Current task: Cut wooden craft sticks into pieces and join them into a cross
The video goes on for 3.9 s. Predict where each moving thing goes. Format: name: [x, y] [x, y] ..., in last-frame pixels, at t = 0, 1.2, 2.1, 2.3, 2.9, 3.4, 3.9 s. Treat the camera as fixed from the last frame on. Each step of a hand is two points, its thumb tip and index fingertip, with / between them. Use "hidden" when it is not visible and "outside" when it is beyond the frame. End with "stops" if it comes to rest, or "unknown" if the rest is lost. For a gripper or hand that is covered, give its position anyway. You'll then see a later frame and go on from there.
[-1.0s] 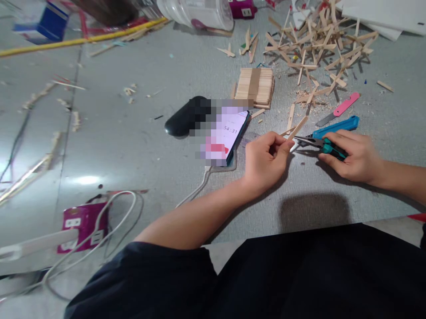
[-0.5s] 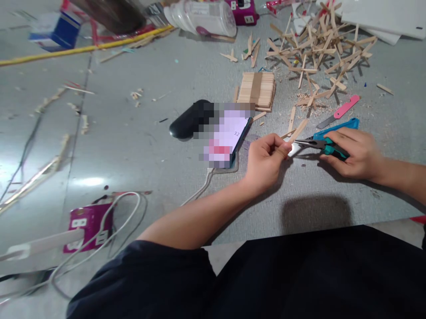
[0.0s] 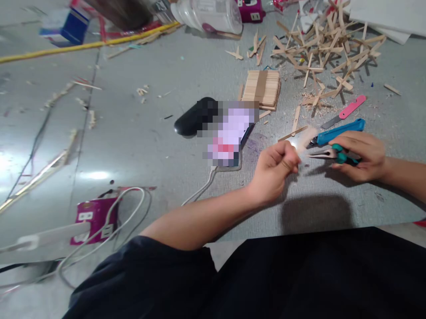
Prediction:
needle-nose pliers with green and black handles: [335, 153] [329, 145] [328, 149] stops
left hand: [304, 142]/[287, 162] [310, 150]/[299, 169] [313, 148]/[293, 159] [314, 149]/[293, 159] [312, 149]/[292, 159] [311, 152]/[293, 160] [311, 154]/[294, 162]
right hand: [332, 171]/[329, 152] [323, 155]/[321, 135] [322, 161]/[319, 145] [322, 163]/[318, 147] stops

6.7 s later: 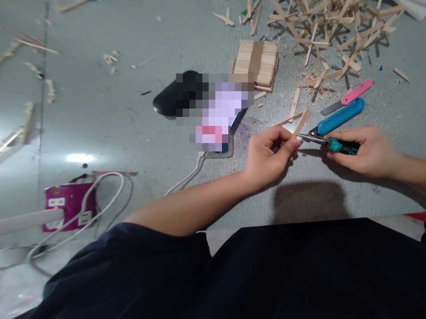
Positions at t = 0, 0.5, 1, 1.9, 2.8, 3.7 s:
needle-nose pliers with green and black handles: [329, 143] [329, 140] [331, 144] [331, 134] [332, 140] [330, 141]
wooden craft stick: [296, 134] [295, 133] [296, 134] [290, 125] [296, 133] [296, 134]
left hand: [312, 139]/[291, 151] [320, 140]/[291, 149] [318, 140]/[291, 149] [312, 131]/[287, 141] [318, 140]/[293, 146] [319, 139]/[294, 148]
right hand: [324, 155]/[320, 153] [332, 149]/[322, 142] [325, 157]/[325, 157] [332, 142]/[325, 137] [327, 151]/[322, 145] [326, 150]/[322, 147]

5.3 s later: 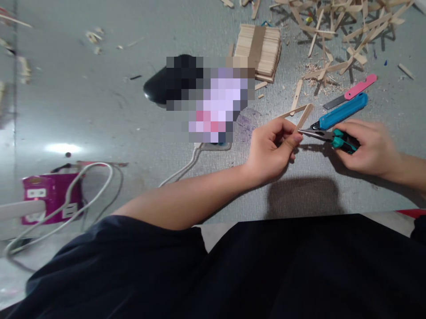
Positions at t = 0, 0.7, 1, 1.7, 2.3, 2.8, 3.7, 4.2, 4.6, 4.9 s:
needle-nose pliers with green and black handles: [332, 136] [334, 135] [334, 135] [335, 134] [334, 130] [324, 143] [332, 135] [332, 138] stops
wooden craft stick: [298, 128] [300, 129] [300, 132] [295, 124] [298, 123] [280, 110] [302, 128] [301, 130] stops
left hand: [308, 135]/[294, 142] [306, 137]/[290, 143] [306, 133]/[288, 139] [311, 127]/[291, 137] [310, 128]/[300, 135] [281, 106]/[286, 121] [299, 131]/[297, 117] [298, 137]/[306, 118] [302, 138]/[303, 132] [305, 139]/[302, 133]

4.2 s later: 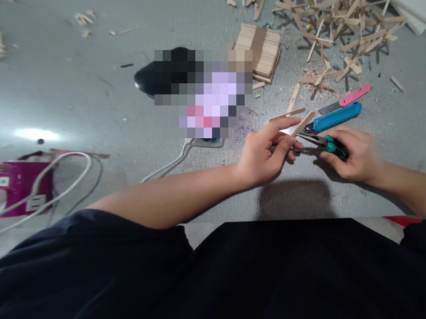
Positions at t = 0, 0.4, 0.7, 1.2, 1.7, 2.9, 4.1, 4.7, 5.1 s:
left hand: [292, 139]/[300, 121] [296, 141]/[297, 135] [298, 142]/[296, 136] [298, 142]/[295, 135] [300, 137]/[296, 131] [300, 144]/[299, 133] stops
right hand: [316, 156]/[319, 146] [317, 157]/[320, 151] [318, 158]/[320, 153] [319, 159]/[321, 154] [318, 153]/[322, 140] [319, 156]/[323, 142] [317, 156]/[317, 145] stops

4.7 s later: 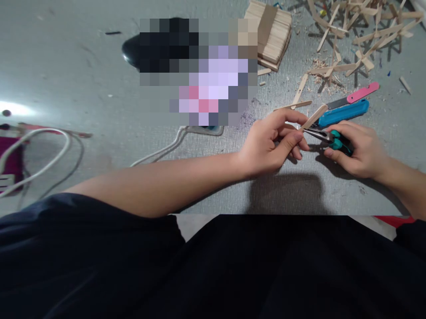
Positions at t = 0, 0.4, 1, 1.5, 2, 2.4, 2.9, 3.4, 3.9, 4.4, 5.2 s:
needle-nose pliers with green and black handles: [331, 137] [331, 139] [332, 147] [330, 155] [329, 157] [335, 138] [331, 150] [330, 151] [330, 152] [331, 144] [340, 130]
wooden craft stick: [304, 128] [306, 129] [304, 132] [301, 139] [301, 133] [297, 123] [302, 132] [301, 133] [302, 133] [301, 129] [296, 120]
left hand: [305, 139]/[305, 126] [304, 138]/[306, 127] [303, 141]/[303, 133] [304, 142]/[300, 135] [298, 141]/[299, 129] [300, 130]/[299, 112] [304, 137]/[305, 124] [300, 140]/[302, 131] [306, 137]/[306, 126] [307, 138]/[304, 114] [305, 129]/[298, 105]
right hand: [320, 153]/[321, 142] [320, 153]/[320, 142] [327, 158]/[329, 159] [320, 170]/[325, 171] [317, 180]/[326, 176] [329, 150]/[325, 143] [325, 165]/[324, 161] [321, 167]/[324, 165] [323, 166]/[323, 165] [329, 157]/[326, 149] [334, 141]/[332, 128]

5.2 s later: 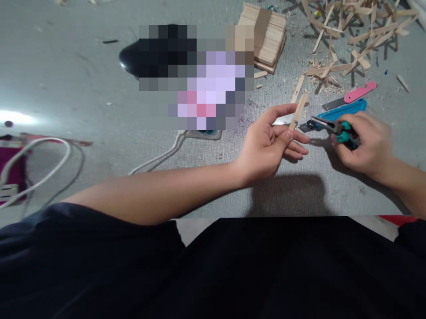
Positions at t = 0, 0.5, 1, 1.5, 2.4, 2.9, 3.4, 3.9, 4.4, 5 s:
needle-nose pliers with green and black handles: [339, 130] [331, 140] stops
wooden craft stick: [294, 121] [300, 127] [301, 131] [301, 130] [301, 129] [301, 131] stops
left hand: [304, 131]/[296, 106] [304, 135]/[302, 119] [300, 140]/[306, 125] [300, 139]/[306, 124] [300, 140]/[306, 123] [304, 139]/[306, 127] [305, 142]/[307, 130] [304, 144]/[309, 131] [303, 143]/[308, 129] [303, 143]/[305, 129]
right hand: [333, 141]/[331, 128] [325, 151]/[318, 145] [326, 155]/[321, 150] [324, 154]/[319, 147] [324, 153]/[320, 147] [324, 154]/[319, 146] [324, 155]/[317, 146] [325, 155]/[319, 147] [324, 155]/[318, 147] [329, 154]/[321, 148]

